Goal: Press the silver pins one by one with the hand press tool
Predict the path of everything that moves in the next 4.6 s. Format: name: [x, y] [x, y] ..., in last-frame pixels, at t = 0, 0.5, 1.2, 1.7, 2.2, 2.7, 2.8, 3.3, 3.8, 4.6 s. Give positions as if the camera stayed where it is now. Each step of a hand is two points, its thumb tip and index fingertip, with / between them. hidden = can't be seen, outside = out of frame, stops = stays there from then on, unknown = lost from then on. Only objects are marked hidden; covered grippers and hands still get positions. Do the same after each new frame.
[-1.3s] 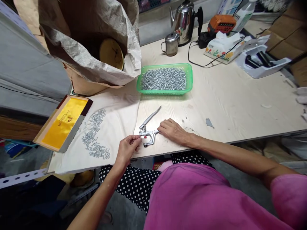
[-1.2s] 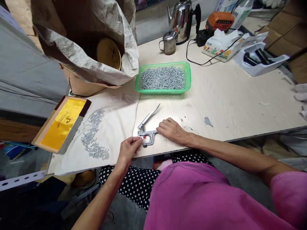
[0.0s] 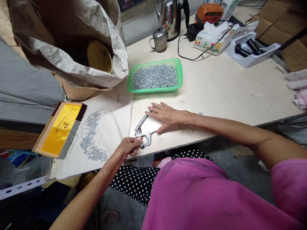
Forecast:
silver hand press pliers: [147, 132] [147, 132] [152, 128] [146, 132] [142, 129] [140, 129] [142, 129] [139, 131] [141, 133] [143, 133]
small silver pin: hidden hidden hidden hidden hidden hidden hidden hidden [131, 136] [136, 141]
left hand: [146, 142]/[141, 146] [143, 139]/[140, 144] [155, 127]/[154, 123] [136, 129]/[131, 121] [96, 138]/[97, 136] [95, 126]/[96, 127] [95, 126]/[96, 127] [95, 127]/[97, 128] [132, 137]/[129, 137] [138, 138]/[135, 143]
right hand: [157, 134]/[146, 114] [156, 129]/[146, 119] [158, 124]/[158, 123] [155, 132]/[148, 124] [138, 142]/[142, 142] [139, 139]/[140, 141] [139, 138]/[141, 140] [130, 132]/[132, 132] [151, 122]/[153, 119] [156, 131]/[155, 134]

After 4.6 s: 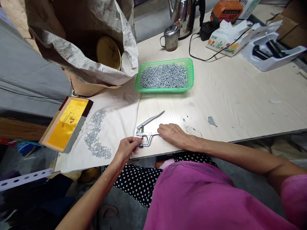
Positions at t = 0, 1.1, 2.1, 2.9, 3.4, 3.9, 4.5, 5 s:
silver hand press pliers: [149, 134] [151, 139] [153, 140] [159, 137] [157, 132] [148, 138] [146, 134] [144, 142]
small silver pin: [141, 141] [145, 149] [146, 149] hidden hidden hidden hidden hidden
left hand: [144, 139]/[140, 142] [150, 150]/[143, 153] [153, 150]/[145, 153] [159, 142]/[158, 128] [158, 136]/[157, 129] [168, 146]/[170, 139] [153, 165]/[158, 159] [100, 118]/[102, 119]
right hand: [161, 132]/[161, 135] [156, 119]/[156, 121] [163, 142]/[159, 124] [166, 142]/[164, 131] [162, 136]/[162, 128] [157, 118]/[159, 119] [140, 147]/[142, 149] [154, 70]/[152, 65]

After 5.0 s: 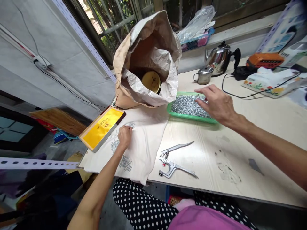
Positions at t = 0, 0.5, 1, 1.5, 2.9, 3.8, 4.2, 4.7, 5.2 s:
silver hand press pliers: [172, 164] [174, 161] [179, 158] [180, 158] [184, 164] [191, 160] [191, 159] [180, 165] [175, 158]
small silver pin: hidden hidden [171, 162] [171, 165] [175, 174] hidden hidden hidden hidden
left hand: [131, 128]/[131, 129] [135, 127]/[135, 127] [175, 162]/[169, 163] [177, 164]/[170, 166] [181, 174]/[172, 178] [192, 166]/[190, 152] [190, 162]/[187, 155] [211, 192]/[207, 170] [185, 202]/[188, 196]
right hand: [195, 100]/[193, 96] [184, 169]/[185, 166] [192, 159]/[191, 163] [192, 159]/[191, 163] [191, 168]/[184, 145] [197, 166]/[196, 155] [195, 161]/[195, 157] [187, 141]/[186, 140] [165, 173]/[167, 174]

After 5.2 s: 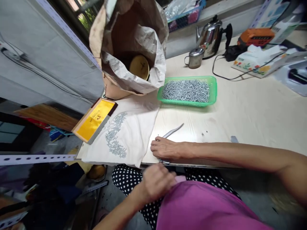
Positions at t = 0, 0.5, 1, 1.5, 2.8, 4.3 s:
silver hand press pliers: [165, 142] [166, 147] [168, 145] [171, 148] [171, 147] [168, 145]
small silver pin: hidden hidden [136, 121] [162, 152] [162, 155] hidden
left hand: [171, 176]/[174, 171] [123, 119]/[124, 122] [136, 122]/[136, 123] [164, 152]/[161, 154] [164, 154]/[160, 158] [195, 167]/[191, 148]
right hand: [156, 156]/[158, 156] [185, 81]/[183, 78] [180, 142]/[179, 142] [180, 152]/[182, 153] [180, 150]/[174, 132] [175, 125]/[175, 125]

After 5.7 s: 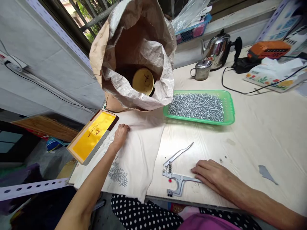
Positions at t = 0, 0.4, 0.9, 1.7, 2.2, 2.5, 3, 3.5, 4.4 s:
silver hand press pliers: [179, 176] [180, 175] [180, 173] [181, 174] [180, 175] [182, 176] [182, 176] [189, 170] [177, 170]
small silver pin: hidden [132, 129] [157, 171] [172, 184] [172, 187] [172, 187] [171, 187] hidden hidden
left hand: [127, 129]/[130, 130] [132, 130]/[133, 130] [158, 174]/[159, 172] [175, 185]/[169, 184] [178, 188]/[170, 192] [178, 189]/[170, 192] [173, 184]/[169, 188] [191, 178]/[191, 158] [215, 204]/[209, 179]
right hand: [196, 171]/[192, 175] [195, 184]/[192, 180] [196, 180]/[197, 180] [195, 177]/[196, 179] [196, 180]/[196, 180] [196, 188]/[184, 152] [197, 179]/[184, 157] [200, 183]/[197, 162] [189, 146]/[190, 147]

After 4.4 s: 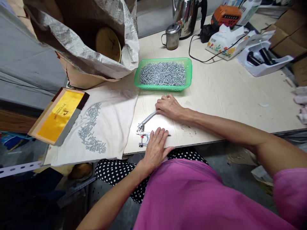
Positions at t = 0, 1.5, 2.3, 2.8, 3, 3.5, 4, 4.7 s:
silver hand press pliers: [147, 132] [149, 133] [150, 133] [150, 133] [150, 133] [150, 135] [150, 133] [155, 128]
small silver pin: hidden [116, 117] [142, 141] [142, 141] [142, 141] hidden hidden hidden
left hand: [172, 147]/[170, 132] [115, 118]/[116, 119] [145, 139]/[140, 145] [144, 141]/[138, 145] [144, 142]/[138, 146] unknown
right hand: [157, 112]/[158, 113] [156, 134]/[157, 132] [160, 133]/[161, 137] [163, 135]/[161, 138] [162, 135]/[161, 138] [160, 138]/[153, 118] [160, 135]/[155, 122] [161, 131]/[162, 124]

